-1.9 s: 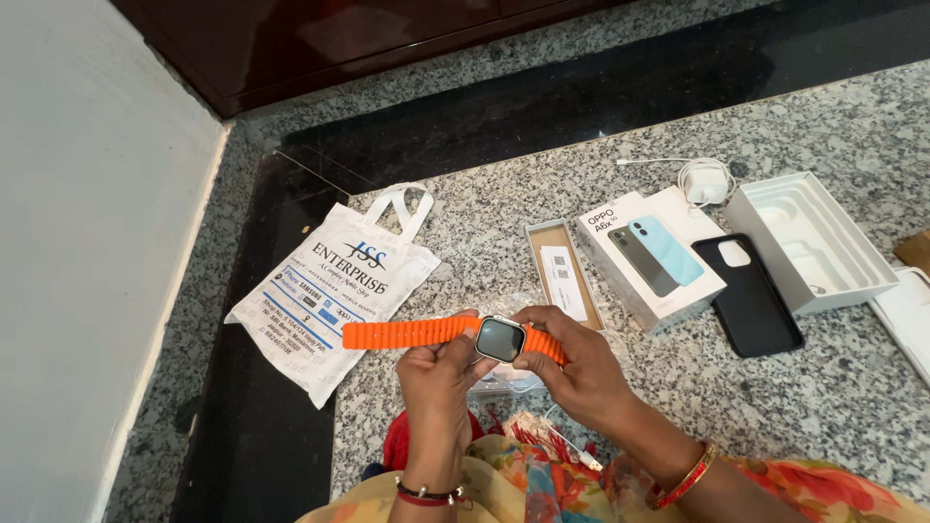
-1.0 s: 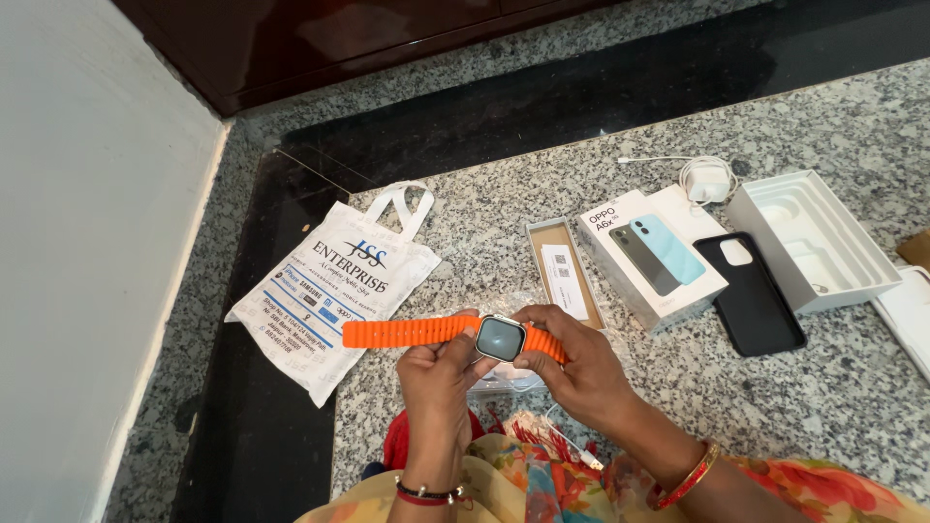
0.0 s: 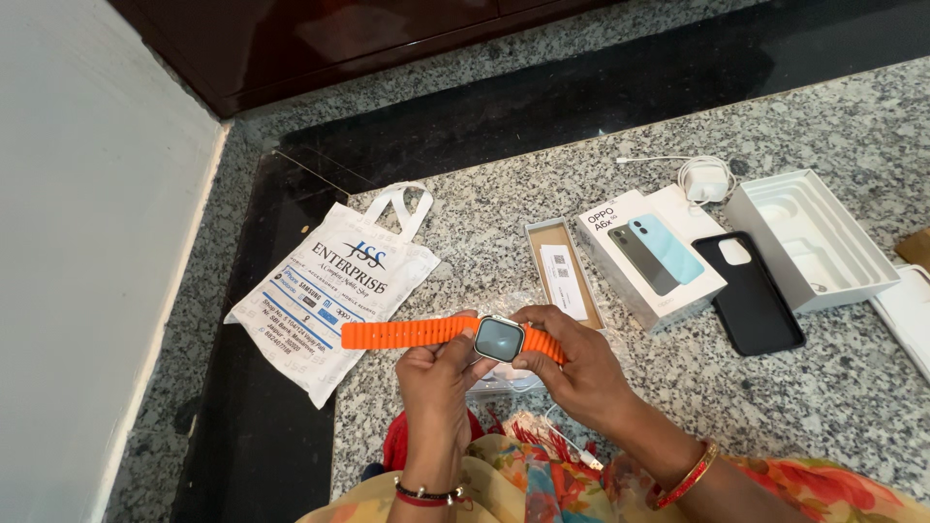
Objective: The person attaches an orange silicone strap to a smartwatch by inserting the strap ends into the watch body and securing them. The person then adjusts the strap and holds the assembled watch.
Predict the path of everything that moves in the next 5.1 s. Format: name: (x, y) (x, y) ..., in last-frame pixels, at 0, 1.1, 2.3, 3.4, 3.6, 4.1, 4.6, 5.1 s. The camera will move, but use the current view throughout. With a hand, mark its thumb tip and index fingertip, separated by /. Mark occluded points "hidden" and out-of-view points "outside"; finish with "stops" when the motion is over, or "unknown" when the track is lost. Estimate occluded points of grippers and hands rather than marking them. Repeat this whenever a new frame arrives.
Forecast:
smartwatch with orange strap: (498, 338) (498, 338) (498, 341) (502, 329) (508, 321) stops
left hand: (464, 334)/(471, 318) (465, 335)/(472, 319) (469, 324)/(471, 309) (467, 317)/(475, 297) (474, 316)/(481, 293) (479, 311)/(485, 317) (490, 314)/(493, 317) (494, 318)/(504, 320)
right hand: (514, 358)/(518, 319) (513, 360)/(519, 319) (515, 364)/(517, 333) (519, 350)/(522, 311) (527, 337)/(521, 306) (538, 318)/(513, 317) stops

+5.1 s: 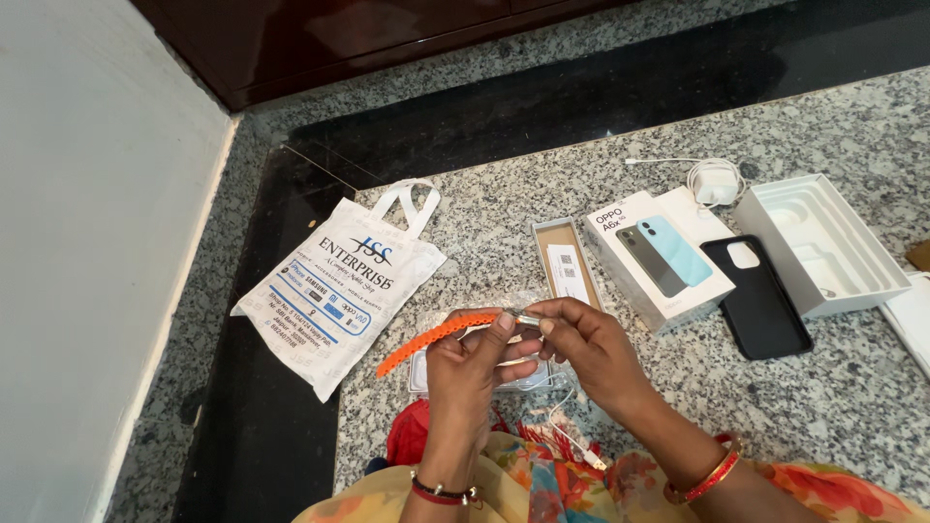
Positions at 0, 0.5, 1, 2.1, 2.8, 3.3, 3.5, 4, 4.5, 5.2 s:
smartwatch with orange strap: (525, 320) (526, 317) (537, 321) (538, 334) (541, 333) (586, 352) (595, 369) (594, 376) (595, 373) (600, 363)
left hand: (504, 318)/(514, 321) (505, 318)/(505, 312) (499, 316)/(518, 313) (501, 325)/(511, 316) (506, 324)/(513, 310) (552, 337)/(560, 328) (559, 351)/(567, 342) (555, 358)/(565, 348) (557, 358)/(564, 351) (562, 350)/(568, 347)
right hand: (547, 326)/(531, 318) (549, 326)/(532, 312) (542, 346)/(548, 302) (534, 357)/(556, 301) (542, 355)/(563, 300) (583, 375)/(610, 328) (587, 393)/(620, 343) (588, 401)/(620, 345) (594, 400)/(630, 344) (598, 387)/(646, 333)

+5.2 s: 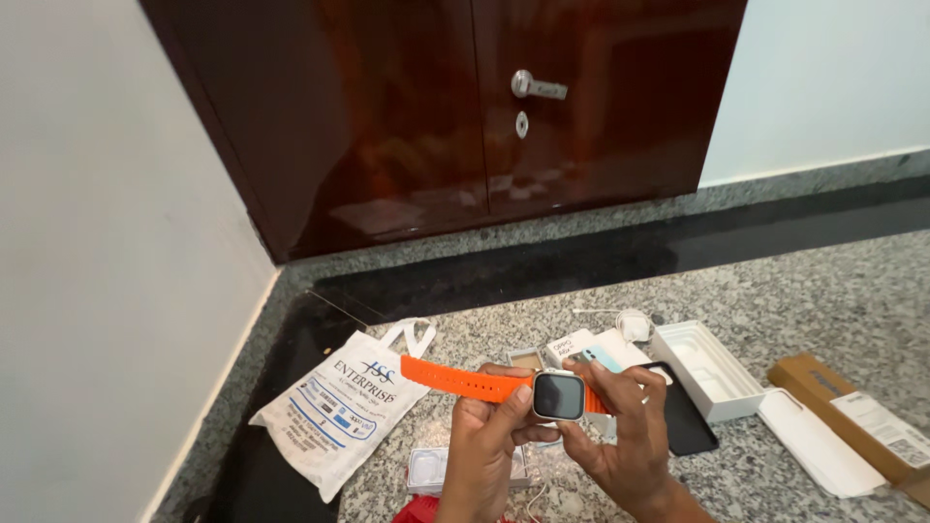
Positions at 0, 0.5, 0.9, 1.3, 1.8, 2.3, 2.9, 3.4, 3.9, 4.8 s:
smartwatch with orange strap: (558, 397) (546, 372) (545, 360) (534, 361) (534, 372) (540, 375) (541, 371) (535, 365) stops
left hand: (523, 385)/(529, 381) (512, 365)/(524, 354) (510, 354)/(518, 343) (500, 354)/(507, 341) (499, 363)/(500, 354) (505, 367)/(506, 357) (514, 364)/(512, 360) (519, 360)/(523, 355) (516, 361)/(520, 358) (515, 364)/(516, 361)
right hand: (558, 420)/(597, 366) (549, 396)/(588, 342) (547, 385)/(585, 331) (536, 391)/(565, 333) (535, 403)/(561, 347) (539, 402)/(564, 347) (553, 378)/(555, 336) (550, 368)/(556, 356) (547, 370)/(552, 359) (545, 374)/(550, 360)

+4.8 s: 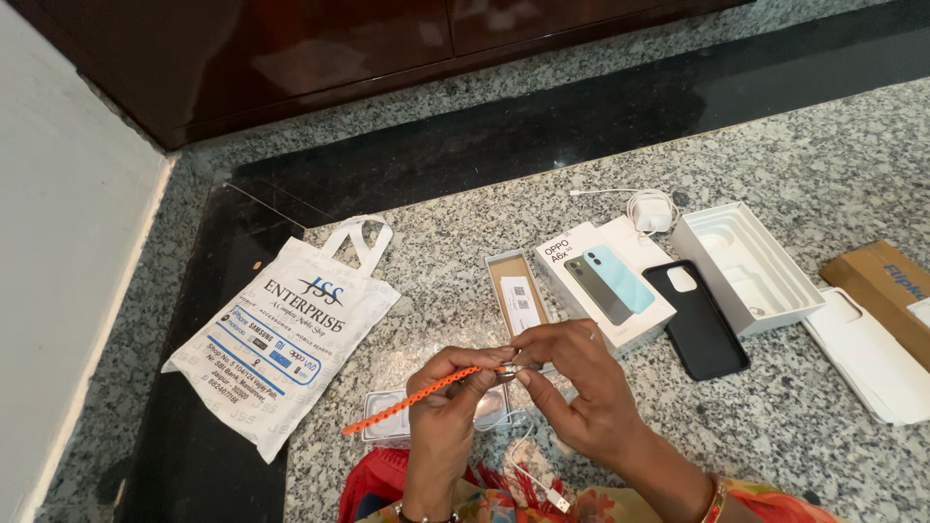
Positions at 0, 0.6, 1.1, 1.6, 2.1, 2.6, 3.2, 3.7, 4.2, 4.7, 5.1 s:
left hand: (493, 368)/(493, 364) (468, 362)/(471, 357) (464, 352)/(470, 340) (472, 349)/(481, 344) (474, 350)/(481, 347) (473, 347)/(490, 369) (470, 350)/(485, 364) (469, 351)/(485, 364) (467, 351)/(480, 356) stops
right hand: (521, 377)/(526, 362) (519, 386)/(524, 354) (504, 396)/(518, 343) (521, 372)/(513, 348) (527, 360)/(512, 354) (526, 357)/(524, 373) (521, 363)/(511, 370) (518, 364)/(506, 362) stops

